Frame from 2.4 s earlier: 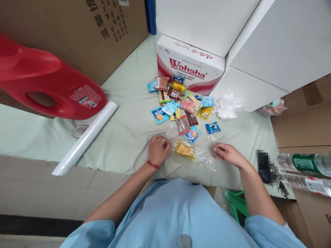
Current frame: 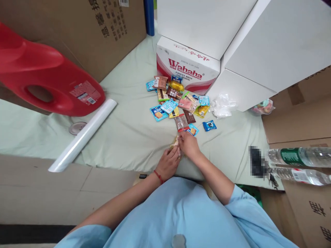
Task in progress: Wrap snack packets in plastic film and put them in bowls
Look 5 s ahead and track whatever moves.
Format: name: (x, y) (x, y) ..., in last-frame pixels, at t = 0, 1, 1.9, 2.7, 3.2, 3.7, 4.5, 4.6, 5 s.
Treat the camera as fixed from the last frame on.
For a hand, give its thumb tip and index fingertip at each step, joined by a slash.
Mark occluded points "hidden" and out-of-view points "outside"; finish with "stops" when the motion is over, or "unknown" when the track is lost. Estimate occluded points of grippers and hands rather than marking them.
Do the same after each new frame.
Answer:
yellow snack packet: (175, 145) (194, 155) (231, 115) (233, 121) stops
clear plastic film sheet: (176, 143) (192, 156) (230, 115) (233, 121) stops
clear plastic film sheet: hidden hidden hidden (211, 128) (199, 145) (199, 148) (195, 146) (196, 146) (189, 148)
left hand: (177, 158)/(184, 152) (196, 156)/(194, 153) (162, 151)/(165, 148) (183, 141)/(182, 149) (199, 147)/(194, 149) (179, 142)/(174, 144) (186, 148)/(180, 151) (188, 150)/(181, 153) (185, 148)/(178, 152)
right hand: (181, 137)/(180, 138) (199, 154)/(196, 148) (233, 107)/(231, 104) (215, 134)/(215, 135) (202, 148)/(200, 147) (207, 149)/(206, 153) (211, 151)/(210, 154) (214, 150)/(213, 151) (193, 156)/(194, 152)

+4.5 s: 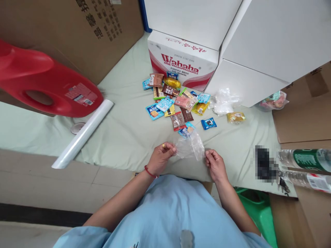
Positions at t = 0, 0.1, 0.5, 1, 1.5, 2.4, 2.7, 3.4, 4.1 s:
clear plastic film sheet: (190, 145) (189, 146) (183, 148) (180, 153) (182, 144) (190, 150) (184, 149) (176, 160) (188, 156)
left hand: (177, 148)/(173, 151) (179, 151)/(174, 153) (176, 149)/(170, 152) (175, 152)/(167, 155) (165, 147)/(158, 150) (167, 153)/(162, 152) (162, 140)/(161, 143) (151, 164)/(150, 158) (167, 137)/(168, 140)
right hand: (207, 151)/(207, 154) (211, 150)/(210, 151) (188, 156)/(189, 152) (187, 152)/(188, 150) (204, 149)/(206, 150) (178, 149)/(174, 138) (167, 150)/(162, 151) (200, 182)/(193, 177) (210, 144)/(209, 145)

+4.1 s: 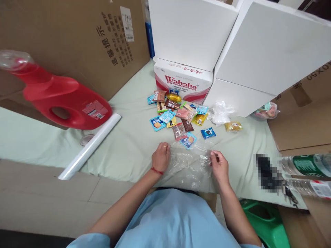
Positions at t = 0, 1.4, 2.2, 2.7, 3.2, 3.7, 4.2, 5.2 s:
clear plastic film sheet: (190, 165) (179, 168) stops
green-edged cracker packet: (162, 107) (162, 107) (162, 104) (193, 136) (182, 160) stops
green-edged cracker packet: (189, 109) (189, 109) (189, 109) (189, 109) (189, 109) (189, 108) (196, 123) (183, 157)
left hand: (170, 147)/(171, 149) (168, 160)/(171, 149) (167, 160)/(170, 150) (164, 161)/(165, 149) (162, 164)/(165, 150) (162, 164)/(164, 150) (163, 165)/(164, 150) (165, 171)/(164, 149)
right hand: (211, 153)/(210, 154) (160, 114)/(160, 108) (155, 107)/(161, 101) (190, 140)/(190, 132) (184, 167)/(183, 164) (195, 111)/(196, 110) (197, 123)/(198, 122) (184, 165)/(181, 152)

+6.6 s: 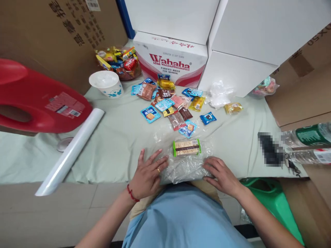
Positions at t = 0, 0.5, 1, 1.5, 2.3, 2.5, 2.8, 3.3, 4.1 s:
clear plastic film sheet: (186, 162) (184, 146) (183, 144) (185, 143) (193, 145) (191, 144) (190, 145) (178, 142) (182, 140)
green-edged cracker packet: (187, 149) (186, 149) (185, 148) (185, 148) (187, 147) (186, 147) (188, 148) (177, 144) (182, 142)
green-edged cracker packet: (187, 147) (186, 143) (185, 143) (185, 143) (187, 144) (186, 143) (188, 144) (177, 141) (182, 139)
left hand: (157, 176)/(171, 165) (160, 148)/(162, 148) (156, 143)/(155, 138) (168, 139)/(154, 123) (178, 145)/(180, 146) (187, 154)/(187, 146) (187, 159)/(187, 145) (186, 157)/(187, 146) (173, 146)/(174, 140)
right hand: (207, 178)/(202, 168) (206, 142)/(203, 145) (187, 127)/(185, 121) (181, 123)/(180, 124) (181, 157)/(177, 153) (193, 156)/(186, 155) (203, 146)/(204, 145) (184, 140)/(183, 143) (174, 150)/(177, 139)

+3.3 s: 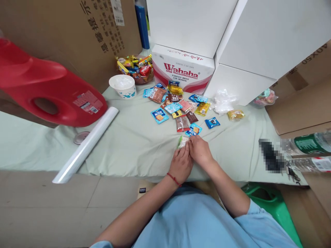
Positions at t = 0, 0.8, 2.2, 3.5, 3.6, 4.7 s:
clear plastic film sheet: (185, 143) (188, 141) (207, 136) (238, 123) stops
green-edged cracker packet: (184, 145) (188, 142) (207, 138) (237, 124) stops
green-edged cracker packet: (184, 141) (188, 140) (208, 133) (238, 122) stops
white paper bowl: (123, 86) (123, 86) (123, 86) (152, 101) (166, 117) (194, 143)
crumpled wad of plastic film: (122, 83) (122, 83) (122, 83) (153, 100) (167, 116) (189, 148)
left hand: (191, 157)/(192, 147) (179, 146)/(181, 140) (189, 146)/(185, 142) (153, 111)/(154, 111) (165, 125)/(167, 125) (180, 148)/(173, 136)
right hand: (190, 141)/(189, 144) (180, 150)/(183, 140) (211, 136)/(209, 134) (250, 136)/(254, 125) (237, 137)/(240, 125) (195, 147)/(189, 144)

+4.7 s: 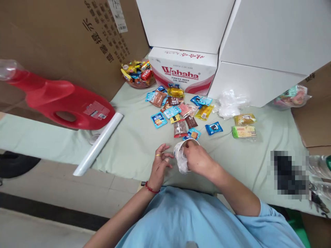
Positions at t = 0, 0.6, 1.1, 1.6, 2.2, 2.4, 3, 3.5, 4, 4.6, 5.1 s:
white paper bowl: (188, 152) (180, 153) (176, 152) (181, 157) (215, 163) (288, 139) hidden hidden hidden hidden hidden
crumpled wad of plastic film: (182, 157) (197, 147) (237, 95) (234, 95) (240, 99) stops
pink plastic bowl: (140, 79) (140, 79) (140, 79) (140, 79) (140, 79) (140, 79) (140, 79) (139, 77) (132, 97) (177, 95) (207, 161)
bunch of assorted snack packets: (138, 72) (138, 72) (138, 72) (138, 72) (138, 72) (138, 72) (138, 72) (136, 70) (133, 88) (181, 94) (188, 100)
left hand: (170, 158)/(166, 144) (171, 148)/(167, 140) (167, 148)/(167, 143) (172, 152)/(172, 146) (205, 154)/(202, 152) (205, 153)/(202, 150) (146, 134)/(145, 136) (151, 89)/(146, 79) (135, 108)/(133, 106) (162, 110)/(159, 115) unknown
right hand: (186, 158)/(182, 152) (196, 151)/(191, 143) (239, 95)/(246, 88) (236, 100)/(247, 89) (227, 178)/(219, 173) (289, 156)/(284, 153) unknown

